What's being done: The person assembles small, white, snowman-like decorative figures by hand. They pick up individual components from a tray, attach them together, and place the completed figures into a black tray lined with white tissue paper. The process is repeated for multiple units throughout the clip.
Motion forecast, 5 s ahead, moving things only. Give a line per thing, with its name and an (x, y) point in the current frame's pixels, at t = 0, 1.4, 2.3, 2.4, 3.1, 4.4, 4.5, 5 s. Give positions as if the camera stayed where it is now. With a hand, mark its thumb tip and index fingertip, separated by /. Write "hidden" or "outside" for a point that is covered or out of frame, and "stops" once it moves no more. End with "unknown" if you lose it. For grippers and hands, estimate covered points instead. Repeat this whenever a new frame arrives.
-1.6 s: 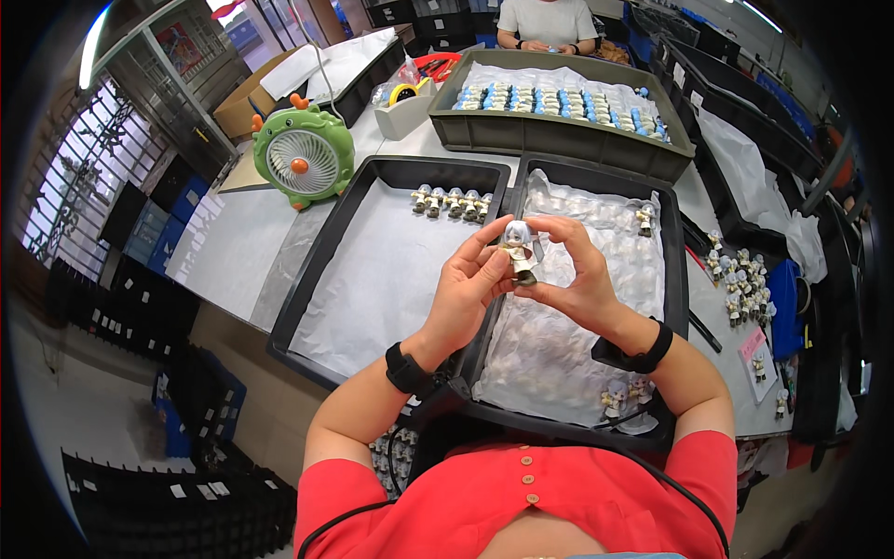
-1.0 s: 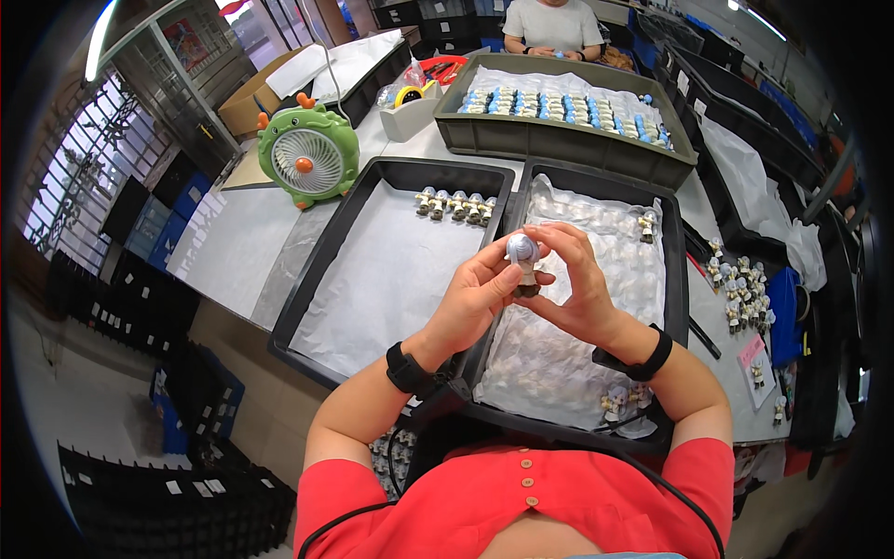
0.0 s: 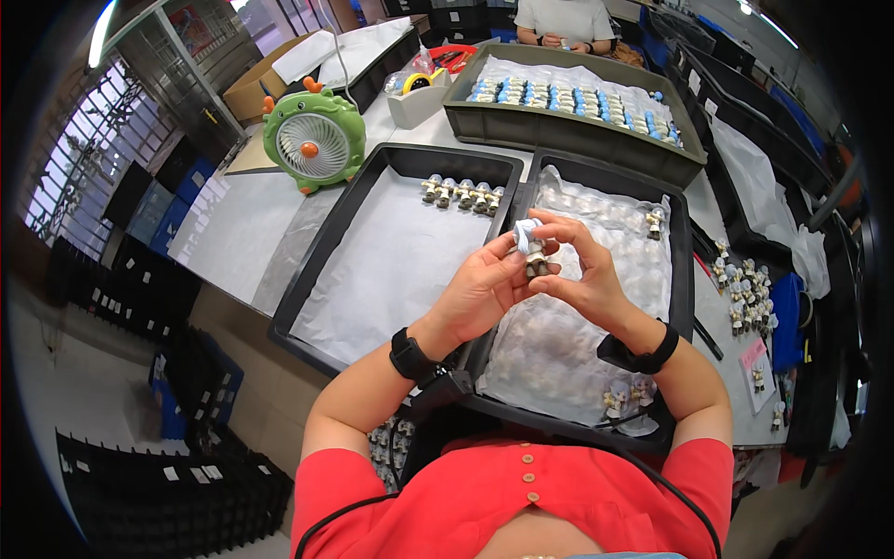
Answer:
small white figurine: (532, 247) (418, 186) stops
small white figurine: (654, 222) (654, 222) (657, 215) (657, 215) (616, 242) (542, 247) stops
left hand: (521, 247)/(541, 231) (420, 185)/(409, 178) (519, 231)/(531, 220) (528, 243)/(541, 231) (554, 282)/(562, 271) (532, 258)/(531, 220) (531, 258)/(532, 221) (529, 262)/(533, 232)
right hand: (535, 286)/(538, 233) (583, 212)/(585, 199) (649, 217)/(648, 203) (651, 216)/(649, 203) (614, 229)/(621, 207) (539, 285)/(546, 215) (535, 291)/(545, 214) (538, 290)/(548, 223)

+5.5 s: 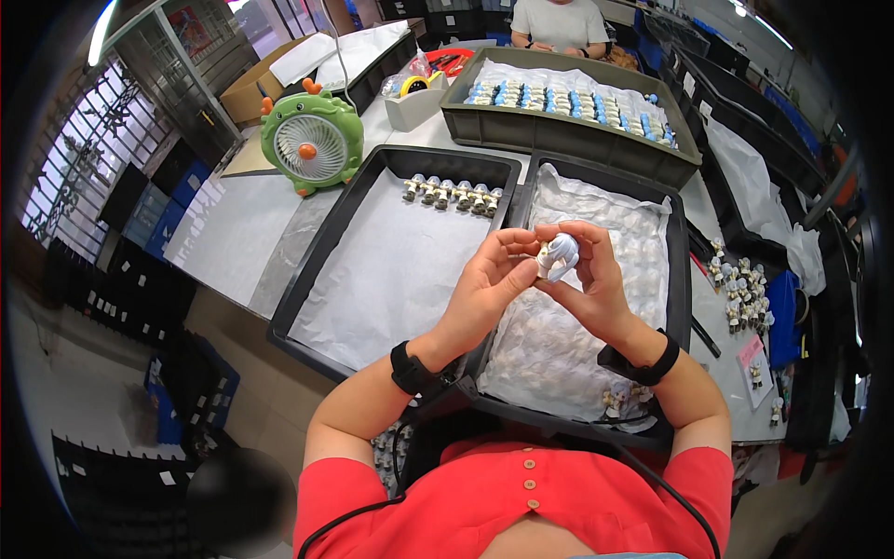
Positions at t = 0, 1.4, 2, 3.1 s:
small white figurine: (556, 259) (538, 254) (533, 262) (453, 177)
left hand: (537, 268)/(534, 235) (520, 254)/(531, 234) (519, 252)/(544, 238) (451, 182)/(453, 168)

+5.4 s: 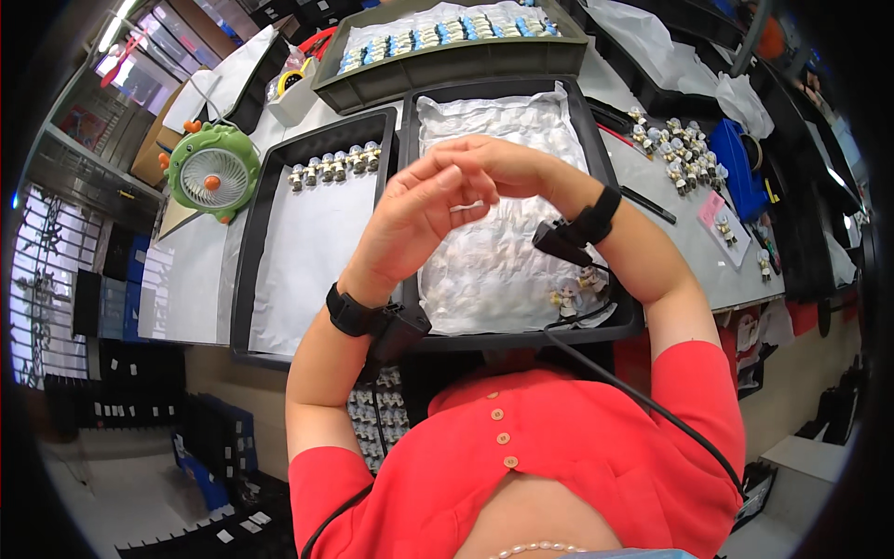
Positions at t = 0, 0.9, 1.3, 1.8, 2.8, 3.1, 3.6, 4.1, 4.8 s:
white tissue paper sheet: (506, 226) (515, 197) (508, 186) (506, 171) (497, 84) (498, 68) (466, 53) (359, 46) (298, 263)
left hand: (450, 170)/(480, 163) (475, 219)/(471, 199) (478, 218)/(476, 199) (451, 189)/(425, 157) (415, 130)/(426, 120) (401, 110)/(413, 104) (351, 64)/(365, 63) (221, 55)/(250, 64) (240, 296)/(214, 275)
right hand: (436, 161)/(429, 181) (540, 123)/(541, 113) (528, 103)/(530, 101) (532, 9)/(535, 8) outside outside outside unknown

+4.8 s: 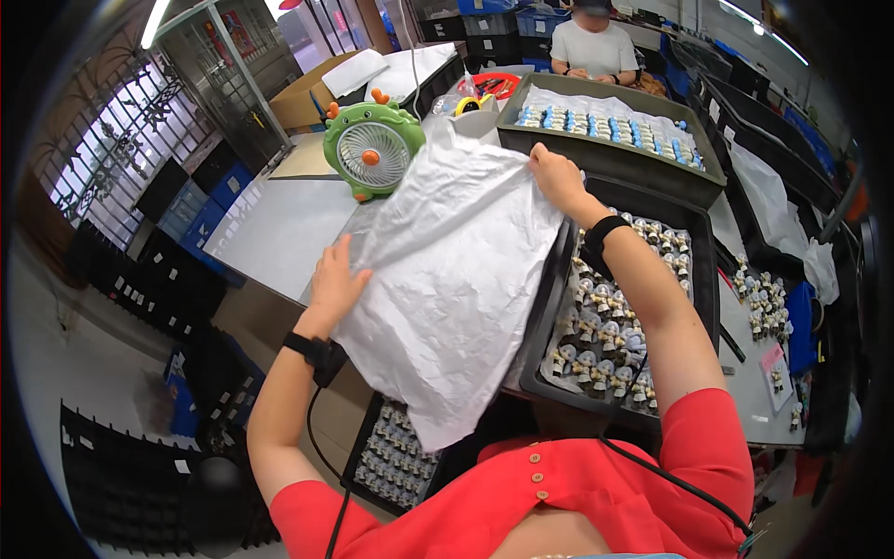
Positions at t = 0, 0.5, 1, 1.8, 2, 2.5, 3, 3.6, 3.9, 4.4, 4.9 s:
white tissue paper sheet: (444, 273) (451, 281) (453, 299) (460, 309) (462, 307) (465, 306) (469, 301) (460, 298) (458, 296) (446, 291) (448, 278)
left hand: (368, 271)/(352, 239) (419, 362)/(434, 303) (446, 273)/(446, 240) (484, 220)/(471, 197) (484, 223)/(474, 202) (491, 215)/(485, 200) (498, 221)/(483, 189) (490, 250)/(477, 196) (423, 370)/(440, 307) (460, 376)/(484, 350) (472, 354)/(490, 332)
right hand: (529, 162)/(534, 159) (528, 195)/(534, 179) (548, 213)/(545, 202) (531, 206)/(524, 202) (528, 230)/(520, 228) (527, 222)/(514, 212) (530, 242)/(526, 207) (535, 255)/(524, 203) stops

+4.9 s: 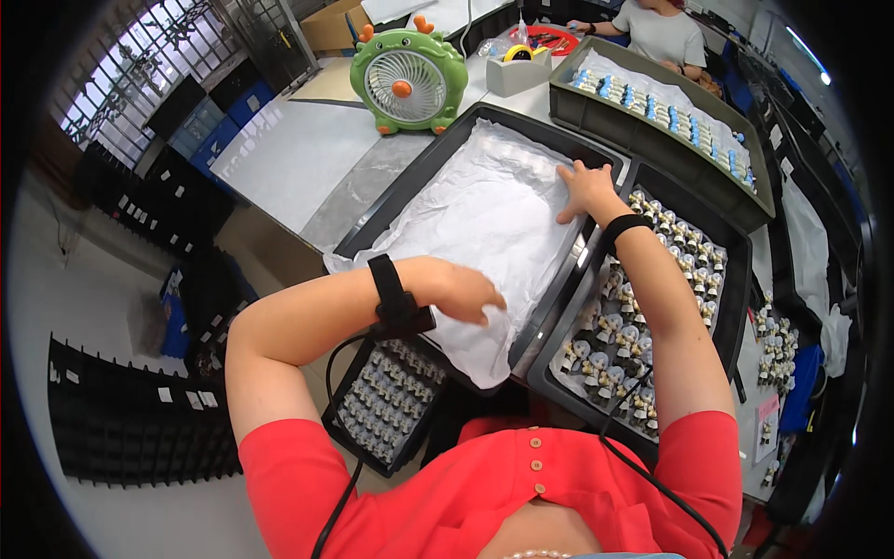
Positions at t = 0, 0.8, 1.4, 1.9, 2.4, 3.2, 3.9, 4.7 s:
white tissue paper sheet: (468, 238) (492, 236) stops
small white figurine: hidden hidden hidden (639, 257) (625, 254) (630, 263) (627, 277) (567, 196)
left hand: (480, 327)/(503, 305) (509, 259)/(525, 227) (652, 324)/(662, 312) (640, 278)/(636, 234) (639, 274)/(639, 226) (630, 258)/(636, 235) (637, 263)/(656, 257) (588, 188)/(568, 177)
right hand: (567, 224)/(563, 168) (642, 228)/(640, 187) (642, 333)/(643, 298) (640, 291)/(647, 239) (625, 289)/(648, 234) (628, 295)/(658, 239) (617, 313)/(660, 240) (660, 257)/(681, 211)

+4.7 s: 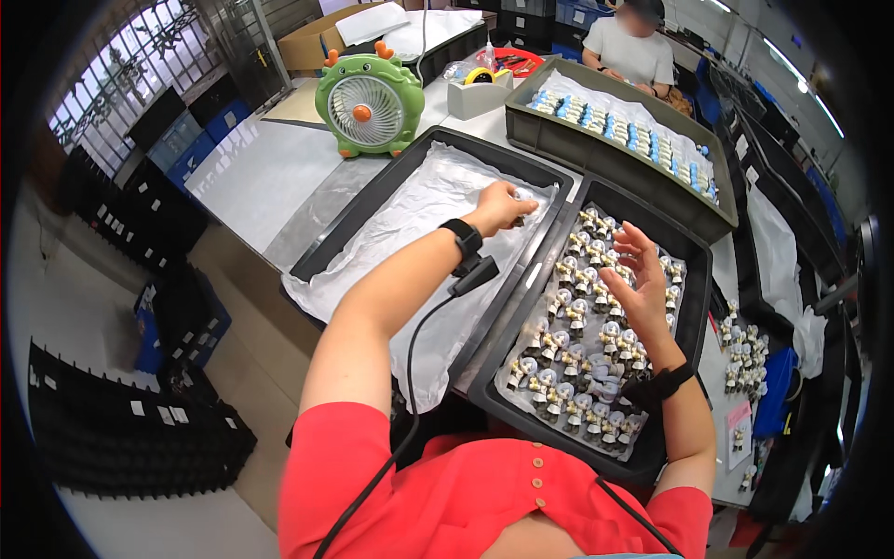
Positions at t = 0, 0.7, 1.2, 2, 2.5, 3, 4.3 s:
small white figurine: hidden hidden hidden hidden (573, 312) (582, 274) (586, 274)
left hand: (537, 207)/(519, 198) (524, 231)/(517, 227) (526, 232)/(518, 232) (517, 221)/(508, 207) (583, 269)/(591, 256) (583, 291)/(588, 251) (572, 271)/(577, 244)
right hand: (605, 272)/(626, 225) (609, 264)/(616, 233) (609, 264)/(610, 245) (583, 305)/(584, 276) (573, 337)/(572, 295) (580, 308)/(595, 253) (578, 309)/(609, 248)

